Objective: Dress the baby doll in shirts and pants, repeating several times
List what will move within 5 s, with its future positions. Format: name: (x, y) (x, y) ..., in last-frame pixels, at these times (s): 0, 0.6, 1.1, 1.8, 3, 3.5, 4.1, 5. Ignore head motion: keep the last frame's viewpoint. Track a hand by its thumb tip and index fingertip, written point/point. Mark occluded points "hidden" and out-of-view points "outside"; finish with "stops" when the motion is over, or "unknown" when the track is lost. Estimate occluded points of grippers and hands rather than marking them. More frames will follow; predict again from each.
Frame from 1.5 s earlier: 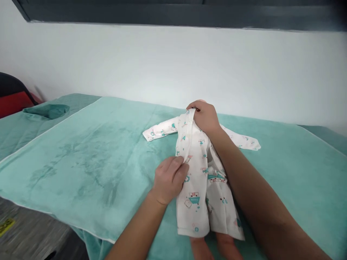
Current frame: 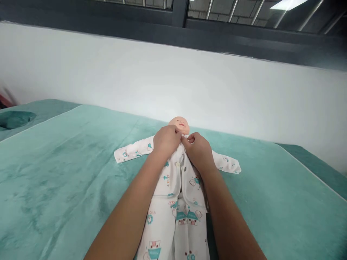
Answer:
left hand: (178, 134)/(179, 139) (179, 128)/(180, 134) (181, 135)/(183, 136) (181, 138)/(182, 131) (170, 134)/(174, 138) (157, 143)/(160, 138) (127, 155)/(126, 146) (123, 159)/(120, 147)
right hand: (183, 137)/(188, 142) (190, 132)/(188, 133) (185, 135)/(183, 135) (183, 139)/(182, 134) (189, 138)/(185, 138) (203, 147)/(200, 149) (227, 159)/(237, 156) (232, 166)/(233, 160)

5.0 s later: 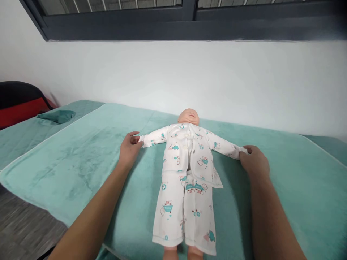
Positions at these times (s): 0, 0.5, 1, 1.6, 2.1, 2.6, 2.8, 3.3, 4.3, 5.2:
left hand: (142, 144)/(139, 135) (132, 147)/(138, 135) (132, 145)/(134, 134) (148, 140)/(153, 132) (185, 136)/(187, 138) (184, 134)/(184, 135) (187, 135)/(187, 135) (188, 136)/(189, 136) (189, 139)/(186, 136) (185, 140)/(184, 134)
right hand: (242, 153)/(244, 148) (245, 154)/(245, 145) (243, 151)/(248, 145) (194, 147)/(193, 144) (189, 141)/(194, 144) (194, 133)/(197, 140) (191, 135)/(192, 139) (191, 138)/(191, 137) (187, 145)/(189, 138) (189, 142)/(189, 137)

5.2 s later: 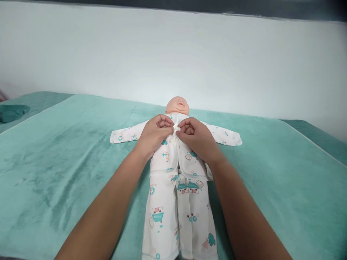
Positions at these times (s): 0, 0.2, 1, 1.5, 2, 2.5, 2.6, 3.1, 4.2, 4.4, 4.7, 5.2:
left hand: (175, 132)/(173, 125) (175, 132)/(171, 126) (175, 135)/(174, 137) (178, 145)/(174, 148) (180, 145)/(177, 146) (179, 146)/(178, 146) (179, 146)/(178, 146) (179, 148)/(173, 146) (171, 150)/(175, 144) (172, 148)/(174, 144) (171, 141)/(179, 141) (167, 139)/(174, 145)
right hand: (179, 135)/(179, 129) (179, 135)/(180, 130) (175, 139)/(185, 144) (182, 152)/(192, 158) (180, 143)/(186, 151) (180, 142)/(185, 153) (180, 142)/(185, 154) (180, 150)/(180, 149) (178, 153)/(182, 148) (177, 152)/(182, 147) (179, 146)/(179, 144) (195, 128)/(197, 128)

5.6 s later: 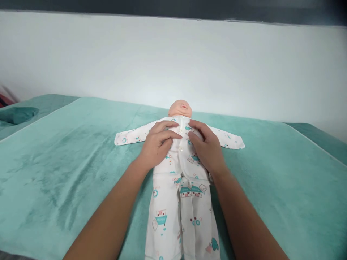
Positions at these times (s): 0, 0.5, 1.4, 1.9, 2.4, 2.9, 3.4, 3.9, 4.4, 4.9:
white printed baby pants: (181, 217) (181, 217) (181, 217) (181, 217) (181, 217) (183, 214) (186, 217) (187, 217) (190, 230) (189, 244)
left hand: (169, 138)/(182, 140) (170, 137)/(181, 136) (175, 124)/(182, 116) (168, 127)/(172, 127) (158, 149)/(157, 155) (161, 185)/(160, 175) (154, 181)/(154, 186) (148, 191)/(151, 184) outside/(160, 257) outside/(161, 259)
right hand: (192, 134)/(189, 125) (184, 132)/(181, 122) (182, 128)/(181, 119) (191, 127)/(190, 121) (187, 148)/(189, 132) (213, 188)/(209, 177) (215, 191)/(211, 192) outside outside outside

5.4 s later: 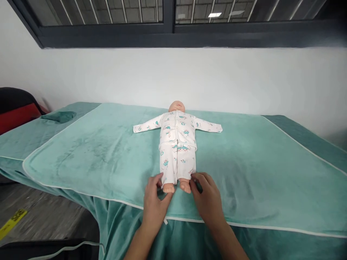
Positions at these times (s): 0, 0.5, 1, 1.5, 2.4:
baby doll: (177, 140) (177, 140) (177, 140) (178, 141) (177, 132)
white printed baby shirt: (177, 128) (177, 128) (177, 128) (178, 127) (178, 121)
white printed baby pants: (177, 162) (177, 161) (178, 163) (178, 164) (178, 151)
left hand: (169, 188)/(163, 175) (169, 188)/(163, 183) (168, 192)/(163, 186) (165, 134)/(164, 131) unknown
right hand: (193, 182)/(190, 178) (193, 182)/(190, 177) (195, 192)/(193, 194) (195, 129)/(195, 134) (192, 130)/(192, 123)

